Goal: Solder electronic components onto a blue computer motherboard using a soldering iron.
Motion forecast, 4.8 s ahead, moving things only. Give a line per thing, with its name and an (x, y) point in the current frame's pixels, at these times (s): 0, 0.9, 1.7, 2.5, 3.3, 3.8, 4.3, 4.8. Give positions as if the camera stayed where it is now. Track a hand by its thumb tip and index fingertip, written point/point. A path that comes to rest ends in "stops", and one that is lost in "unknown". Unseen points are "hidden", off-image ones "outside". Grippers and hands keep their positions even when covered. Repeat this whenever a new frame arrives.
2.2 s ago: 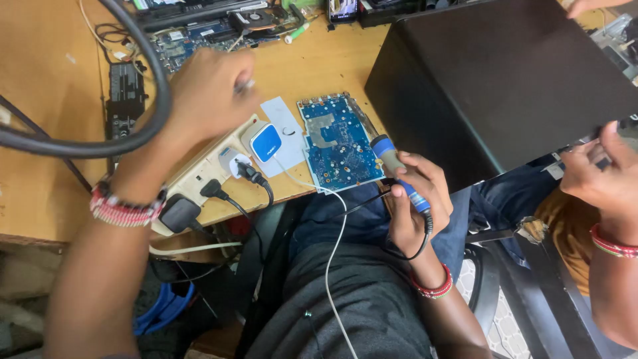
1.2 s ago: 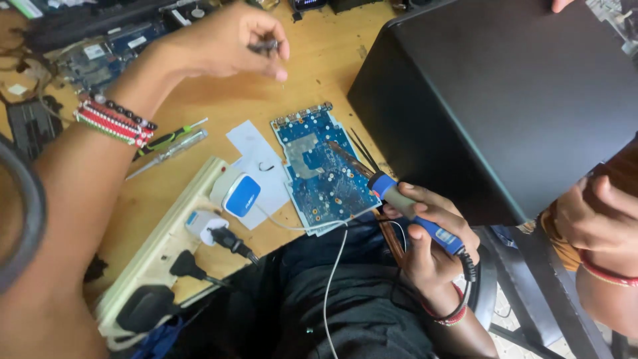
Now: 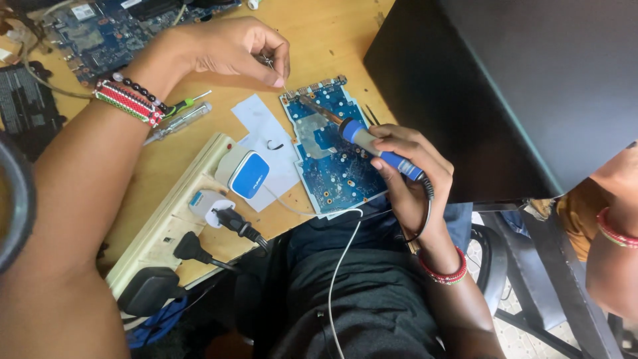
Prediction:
blue and grey soldering iron: (362, 138) (356, 138) (347, 141) (344, 140) (341, 140) (341, 140) (339, 144) (343, 140)
right hand: (368, 160)/(376, 143) (366, 159)/(367, 145) (355, 168)/(354, 157) (354, 167)/(352, 156) (351, 167)/(350, 157) (351, 169)/(349, 158) (352, 174)/(344, 164) (353, 169)/(351, 160)

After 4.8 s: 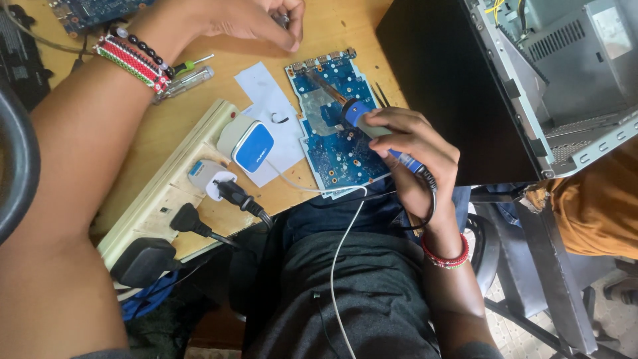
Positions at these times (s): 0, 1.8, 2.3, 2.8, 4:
blue and grey soldering iron: (365, 120) (600, 238) (535, 229) (516, 242) (459, 236)
small bundle of solder wire: (281, 19) outside stops
right hand: (372, 152)/(372, 143) (608, 318)/outside (555, 293)/(588, 264) (539, 311)/(563, 282) (461, 276)/(489, 264)

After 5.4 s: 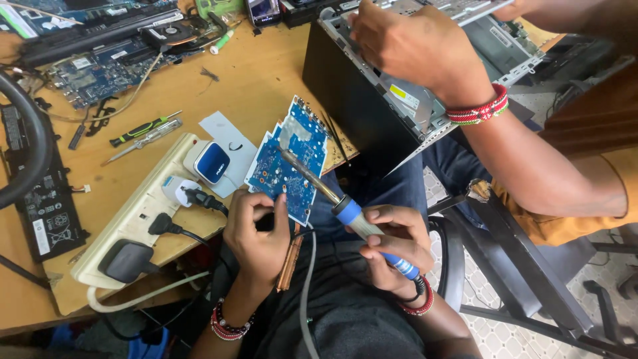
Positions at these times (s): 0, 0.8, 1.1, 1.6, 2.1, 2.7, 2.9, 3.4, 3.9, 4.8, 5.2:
blue and grey soldering iron: (355, 218) (337, 235) (357, 228) (384, 235) (380, 230) (376, 223) (376, 224) (377, 220) (382, 219) (384, 221) (383, 225)
blue motherboard with USB ports: (290, 163) (266, 139) (251, 141) (315, 177) (327, 179) (325, 176) (325, 176) (326, 176) (328, 176) (330, 177) (331, 180)
left hand: (286, 196)/(271, 204) (265, 207)/(229, 177) (272, 215)/(232, 184) (308, 238)/(304, 218) (312, 241)/(316, 226) (312, 240)/(316, 225) (311, 239)/(314, 228) (311, 237)/(315, 226) (311, 236)/(315, 224) (318, 239)/(318, 222) (320, 242)/(320, 228)
right hand: (364, 252)/(371, 237) (343, 258)/(364, 255) (367, 262)/(396, 245) (398, 269)/(421, 250) (391, 270)/(407, 245) (381, 256)/(400, 241) (380, 253)/(397, 240) (384, 248)/(402, 237) (383, 249)/(402, 237) (385, 251)/(402, 244) (389, 254)/(406, 245)

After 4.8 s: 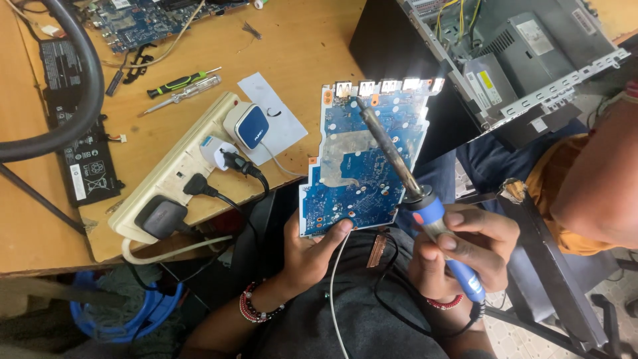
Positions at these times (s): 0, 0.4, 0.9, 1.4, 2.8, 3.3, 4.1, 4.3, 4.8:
right hand: (427, 247)/(445, 242) (431, 250)/(449, 242) (431, 250)/(447, 243) (428, 251)/(450, 247) (426, 243)/(443, 235) (430, 249)/(447, 244) (441, 250)/(455, 245) (440, 249)/(456, 242) (435, 243)/(453, 238)

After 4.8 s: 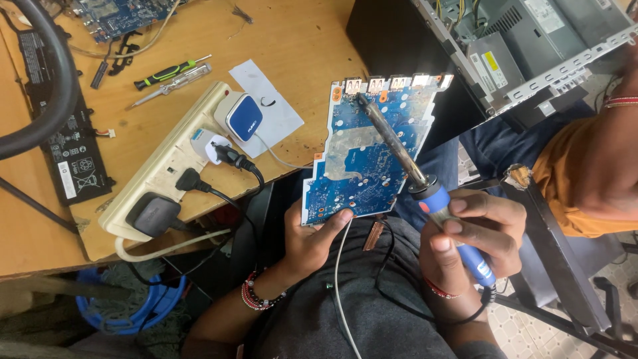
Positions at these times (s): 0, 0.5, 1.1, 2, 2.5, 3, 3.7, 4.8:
blue and grey soldering iron: (435, 200) (433, 199) (435, 198) (465, 200) (482, 200) (486, 196) (504, 188) (536, 160)
right hand: (435, 234)/(454, 228) (436, 234)/(452, 226) (441, 235)/(456, 224) (483, 244)/(503, 223) (500, 236)/(533, 221) (505, 239)/(545, 219) (537, 223)/(575, 208) (599, 188)/(601, 167)

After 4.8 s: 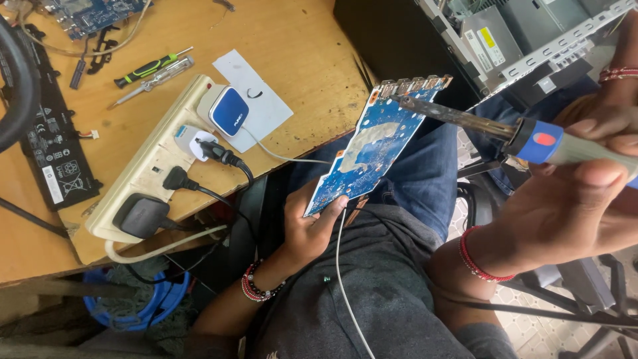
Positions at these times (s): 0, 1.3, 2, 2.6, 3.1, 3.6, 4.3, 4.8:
blue and grey soldering iron: (540, 144) (522, 145) (495, 157) (477, 162) (518, 205) (444, 203) (441, 201) (419, 194)
blue motherboard with USB ports: (371, 147) (369, 146) (366, 143) (366, 141) (370, 140) (369, 143) (368, 142) (360, 139)
left hand: (343, 198)/(345, 180) (345, 202)/(347, 185) (345, 203)/(346, 185) (346, 202)/(348, 187) (345, 204)/(347, 185) (342, 208)/(345, 188) (344, 209)/(347, 194) (342, 208)/(346, 198)
right hand: (608, 173)/(611, 149) (575, 172)/(597, 155) (523, 191)/(560, 170) (501, 202)/(534, 181) (537, 252)/(559, 236) (457, 215)/(490, 229) (434, 211)/(487, 218) (417, 215)/(457, 216)

